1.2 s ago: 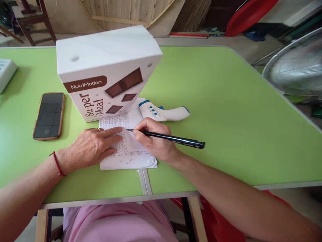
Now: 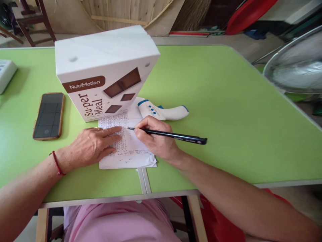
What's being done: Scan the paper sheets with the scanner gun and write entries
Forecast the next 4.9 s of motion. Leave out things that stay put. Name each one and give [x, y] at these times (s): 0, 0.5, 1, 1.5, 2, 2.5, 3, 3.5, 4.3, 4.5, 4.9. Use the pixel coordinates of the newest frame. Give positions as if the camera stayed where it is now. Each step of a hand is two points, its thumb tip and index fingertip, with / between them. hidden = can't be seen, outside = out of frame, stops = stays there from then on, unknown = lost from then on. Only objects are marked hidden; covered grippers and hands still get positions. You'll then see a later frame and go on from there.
white NutriMotion Super Meal box: [106, 73] [106, 73] [106, 73] [106, 73] [106, 73] [106, 73] [103, 77] [102, 73] [114, 90] stops
black pen: [168, 134] [172, 133] [172, 134] [169, 134] [170, 134] [150, 141] [148, 146] stops
white and blue scanner gun: [161, 112] [161, 112] [161, 112] [161, 112] [161, 112] [161, 112] [155, 112] [196, 113] [134, 142] stops
left hand: [114, 147]/[119, 139] [114, 147]/[119, 139] [113, 147]/[119, 138] [113, 147]/[119, 139] [113, 147]/[119, 139] [94, 116]/[74, 106] [97, 113]/[83, 91] [97, 107]/[89, 100] [104, 119]/[95, 105] stops
right hand: [136, 129]/[139, 133] [138, 128]/[142, 133] [139, 129]/[143, 134] [137, 129]/[141, 133] [137, 129]/[141, 133] [150, 125]/[135, 124] [165, 120]/[153, 102] [166, 143]/[162, 118] [129, 160]/[126, 152] [131, 158]/[129, 153] [132, 159]/[130, 153]

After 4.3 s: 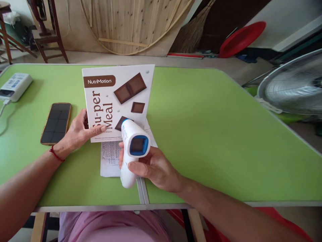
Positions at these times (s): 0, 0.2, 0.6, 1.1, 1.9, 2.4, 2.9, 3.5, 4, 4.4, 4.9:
white NutriMotion Super Meal box: [117, 103] [116, 103] [117, 103] [117, 103] [116, 103] [102, 87] [106, 88] stops
black pen: [146, 156] [146, 156] [146, 156] [146, 156] [146, 156] [146, 156] [146, 156] [153, 152] [172, 138] [166, 144] [164, 144]
white and blue scanner gun: [132, 149] [133, 150] [134, 150] [134, 150] [135, 150] [151, 120] [150, 123] [153, 122] stops
left hand: [107, 128]/[100, 115] [107, 128]/[102, 115] [107, 128]/[101, 115] [108, 129]/[102, 118] [108, 127]/[103, 115] [99, 119]/[89, 104] [93, 116]/[76, 97] [120, 167]/[119, 152] [121, 166]/[123, 150] [118, 165]/[122, 151] [118, 165]/[123, 151]
right hand: [128, 166]/[126, 159] [130, 165]/[128, 160] [130, 165]/[129, 161] [132, 165]/[129, 160] [132, 165]/[133, 159] [152, 130]/[148, 115] [154, 131]/[147, 125] [147, 143]/[143, 128] [139, 137]/[136, 136] [136, 139]/[139, 144] [135, 140]/[138, 144]

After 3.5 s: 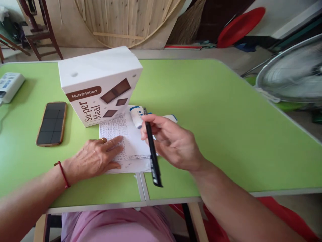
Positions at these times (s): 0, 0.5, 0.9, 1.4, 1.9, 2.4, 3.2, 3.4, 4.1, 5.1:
black pen: [152, 149] [171, 134] [165, 141] [163, 141] [164, 139] [164, 139] [167, 138] [168, 138] [167, 137] [177, 151]
left hand: [120, 165]/[118, 150] [120, 164]/[122, 148] [117, 163]/[121, 149] [117, 163]/[122, 149] [117, 163]/[121, 150] [117, 163]/[121, 149] [118, 163]/[121, 149] [117, 163]/[121, 149] [118, 163]/[121, 149] [119, 155]/[114, 149]
right hand: [146, 140]/[141, 125] [137, 134]/[135, 133] [134, 136]/[138, 141] [133, 137]/[136, 141] [135, 136]/[138, 140] [135, 136]/[138, 140] [137, 135]/[140, 139] [138, 134]/[141, 139] [137, 134]/[140, 138] [143, 134]/[138, 136]

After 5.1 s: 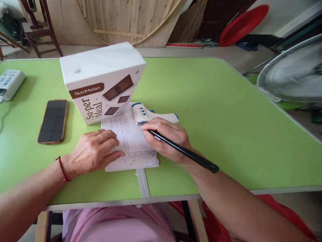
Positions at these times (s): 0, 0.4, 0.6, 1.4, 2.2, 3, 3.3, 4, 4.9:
white NutriMotion Super Meal box: [102, 83] [102, 83] [100, 84] [102, 97] [106, 95] [105, 97] [105, 97] [103, 97] [102, 82]
black pen: [179, 148] [153, 149] [151, 151] stops
white and blue scanner gun: [153, 116] [153, 116] [153, 116] [159, 103] [123, 133] [121, 135] [121, 137] [130, 132] [156, 112]
left hand: [120, 152]/[115, 147] [94, 113]/[63, 91] [102, 118]/[79, 89] [93, 118]/[85, 109] [95, 118]/[94, 109] [95, 118]/[93, 109] [96, 118]/[93, 107] [95, 118]/[88, 107] [97, 125]/[81, 109]
right hand: [144, 131]/[140, 133] [151, 134]/[135, 137] [150, 135]/[134, 136] [153, 119]/[156, 106] [117, 154]/[118, 151] [115, 154]/[115, 156] [117, 155]/[118, 157] [131, 150]/[132, 154] [161, 127]/[154, 118]

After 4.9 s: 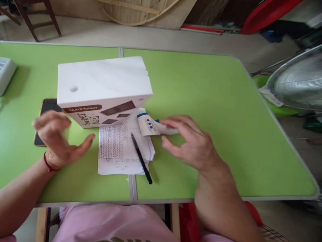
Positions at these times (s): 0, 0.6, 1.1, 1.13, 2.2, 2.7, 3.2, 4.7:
black pen: [142, 159] [152, 151] [162, 151] [161, 150] [154, 151] [155, 151] [157, 151] [159, 149]
left hand: [95, 136]/[78, 121] [111, 159]/[118, 146] [110, 156]/[119, 151] [109, 156]/[120, 151] [111, 156]/[119, 149] stops
right hand: [158, 137]/[152, 128] [152, 145]/[142, 136] [138, 141]/[131, 137] [136, 141]/[132, 138] [129, 142]/[128, 143] [130, 141]/[129, 143] [131, 141]/[131, 142] [133, 140]/[132, 142]

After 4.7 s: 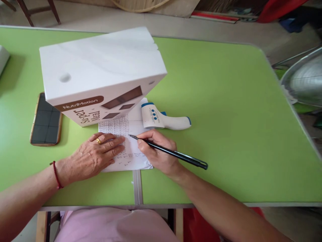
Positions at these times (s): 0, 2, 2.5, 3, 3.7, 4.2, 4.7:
white NutriMotion Super Meal box: [102, 76] [123, 108] [119, 106] [118, 106] [118, 105] [105, 75] [102, 77]
black pen: [169, 151] hidden hidden hidden hidden [140, 163] [140, 163]
white and blue scanner gun: [163, 119] [151, 171] [135, 165] [135, 165] [137, 165] [183, 120] [161, 120]
left hand: [115, 156]/[123, 149] [101, 132]/[90, 115] [104, 134]/[93, 117] [103, 135]/[94, 117] [103, 135]/[94, 117] [96, 126]/[82, 106] unknown
right hand: [139, 140]/[138, 142] [138, 180]/[137, 171] [126, 191]/[130, 176] [126, 192]/[129, 179] [131, 190]/[131, 177] [163, 141]/[165, 132] [161, 131]/[157, 120]

